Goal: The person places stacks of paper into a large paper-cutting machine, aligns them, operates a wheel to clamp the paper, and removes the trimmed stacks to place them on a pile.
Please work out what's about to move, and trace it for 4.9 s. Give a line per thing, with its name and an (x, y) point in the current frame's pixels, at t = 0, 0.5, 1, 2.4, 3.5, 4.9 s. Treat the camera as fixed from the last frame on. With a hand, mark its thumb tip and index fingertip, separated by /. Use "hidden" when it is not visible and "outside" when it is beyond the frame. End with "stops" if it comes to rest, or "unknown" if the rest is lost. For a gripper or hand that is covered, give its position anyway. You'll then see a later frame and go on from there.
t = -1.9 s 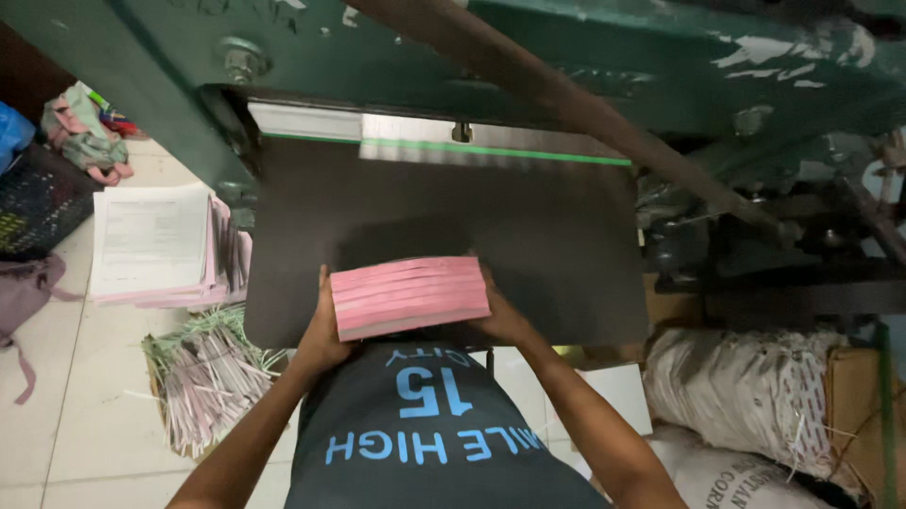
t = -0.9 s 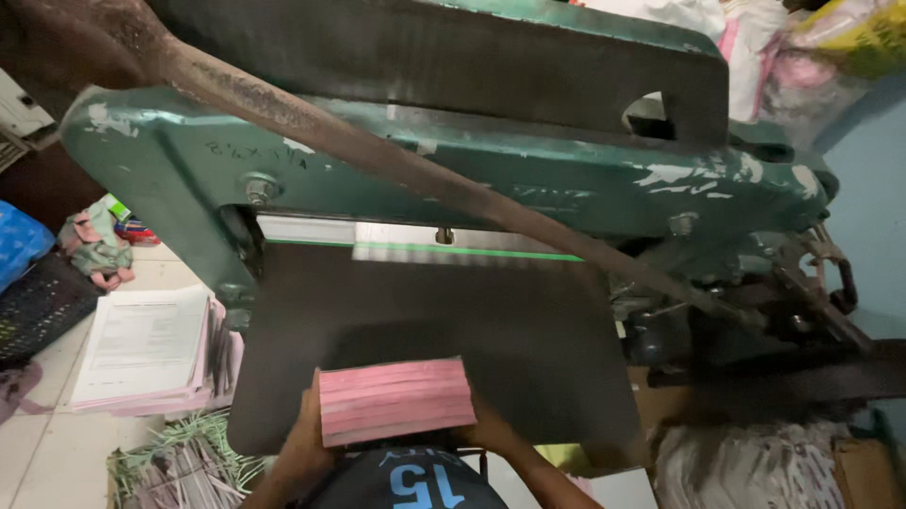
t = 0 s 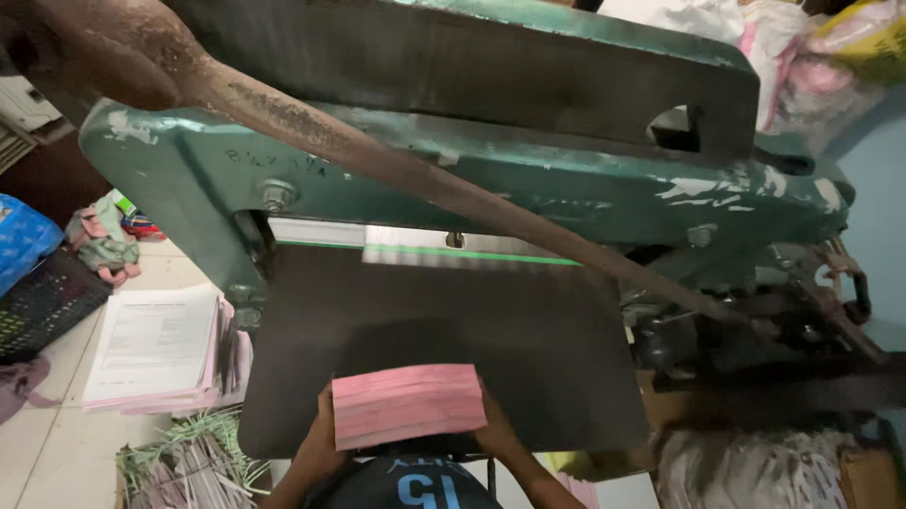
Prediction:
paper stack with pink edges and white cover: (409, 404) (417, 381) (416, 394) (411, 281) (413, 229) hidden
left hand: (367, 436)/(333, 374) (367, 354)/(371, 354) (359, 417)/(362, 426) (321, 438)/(298, 381) (333, 427)/(303, 364) outside/(465, 505)
right hand: (455, 399)/(456, 365) (455, 372)/(466, 368) (464, 398)/(463, 398) (430, 329)/(418, 324) (423, 232)/(422, 225) outside

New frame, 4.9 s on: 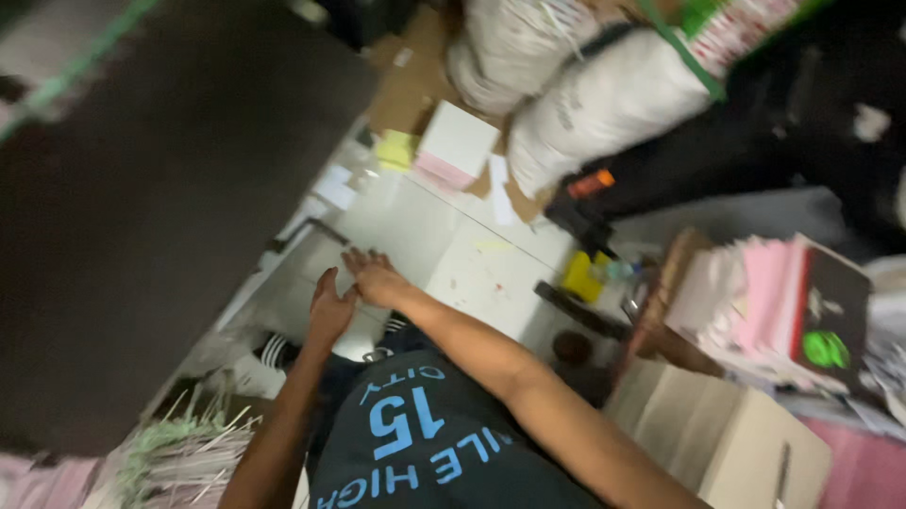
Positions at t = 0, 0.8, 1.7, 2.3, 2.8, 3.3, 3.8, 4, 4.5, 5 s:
paper stack with pink edges and white cover: (456, 143) (456, 143) (456, 145) (458, 143) (453, 158) (461, 159) (394, 157) (323, 206) (233, 220) (183, 250)
left hand: (349, 294)/(334, 270) (424, 186)/(428, 198) (453, 148)/(450, 159) (455, 142)/(452, 156) (448, 146)/(442, 156) (443, 151)/(440, 157) (361, 152)/(361, 161) (275, 214)/(283, 210) (247, 308)/(219, 301) (164, 261)/(179, 279)
right hand: (352, 289)/(344, 261) (467, 183)/(466, 178) (461, 132)/(471, 119) (465, 130)/(470, 114) (466, 148)/(470, 151) (479, 153)/(479, 154) unknown

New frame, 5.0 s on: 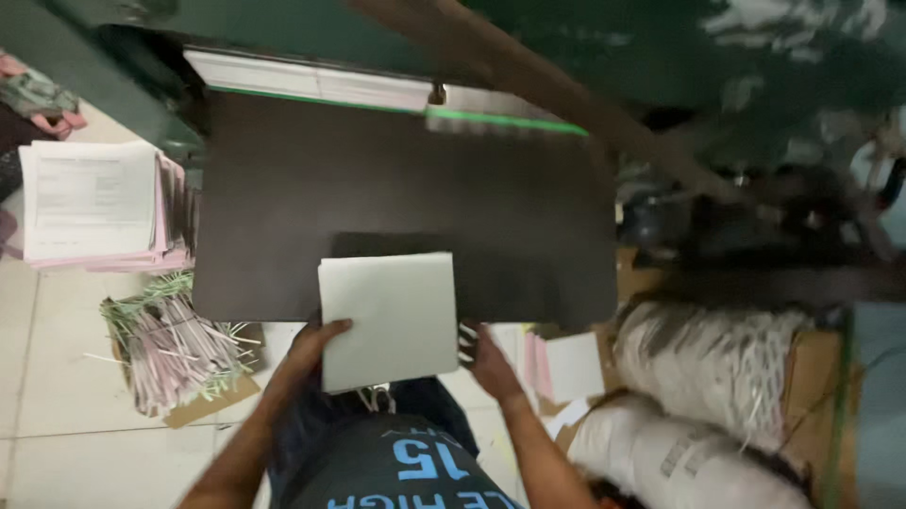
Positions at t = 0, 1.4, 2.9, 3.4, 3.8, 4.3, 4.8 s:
paper stack with pink edges and white cover: (388, 320) (367, 268) (370, 288) (370, 287) (370, 285) (373, 285) (386, 264)
left hand: (375, 325)/(361, 321) (324, 308)/(290, 222) (319, 319)/(294, 249) (321, 317)/(303, 245) (323, 321)/(301, 251) (326, 310)/(298, 256) (331, 282)/(312, 240)
right hand: (491, 318)/(463, 313) (413, 321)/(420, 278) (408, 324)/(422, 277) (414, 310)/(417, 293) (416, 314)/(433, 270) (424, 309)/(433, 271) (443, 301)/(440, 286)

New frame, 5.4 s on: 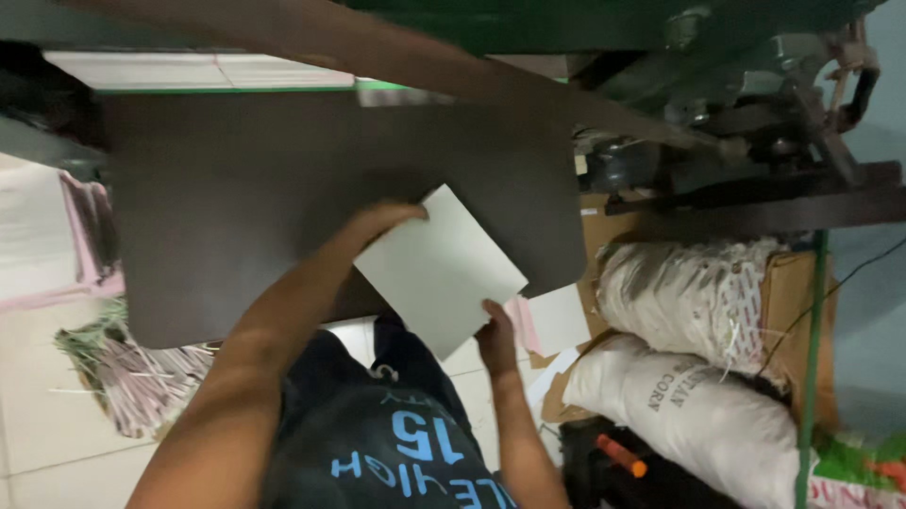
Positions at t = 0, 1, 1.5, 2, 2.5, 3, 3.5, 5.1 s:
paper stack with pink edges and white cover: (440, 270) (411, 123) (399, 81) (395, 79) (398, 71) (401, 62) (404, 53) (404, 53)
left hand: (437, 226)/(424, 205) (340, 257)/(312, 240) (345, 267)/(316, 237) (347, 266)/(319, 236) (348, 266)/(324, 235) (345, 266)/(310, 233) (346, 268)/(314, 236) unknown
right hand: (483, 295)/(479, 290) (444, 154)/(442, 163) (432, 89)/(426, 101) (443, 86)/(432, 90) (437, 90)/(438, 86) (434, 79)/(432, 74) (374, 220)/(390, 191) unknown

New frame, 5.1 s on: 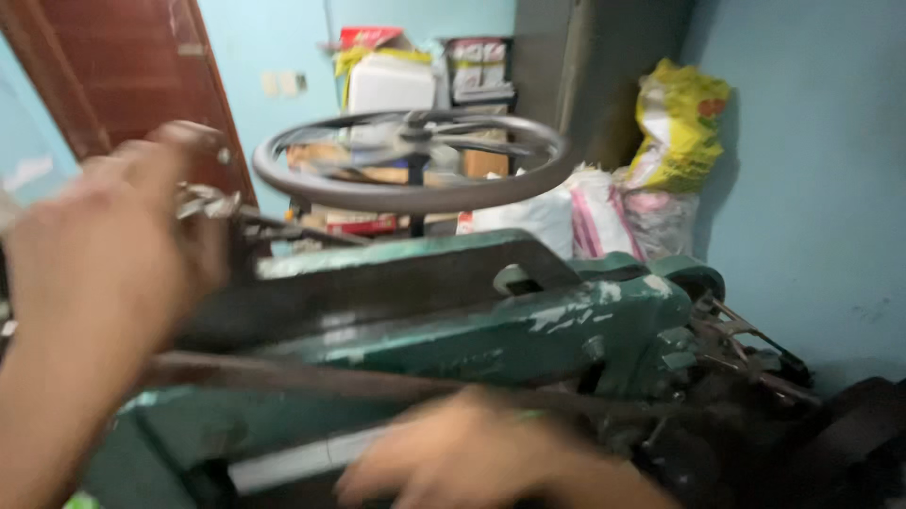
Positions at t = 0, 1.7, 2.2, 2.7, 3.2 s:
spoked metal clamp wheel: (412, 158) (412, 158) (393, 137) (403, 153) (383, 158)
right hand: (386, 459)/(364, 463) (589, 141)/(570, 122) (549, 137)/(517, 144) (501, 180)/(501, 182) (518, 117)/(502, 121)

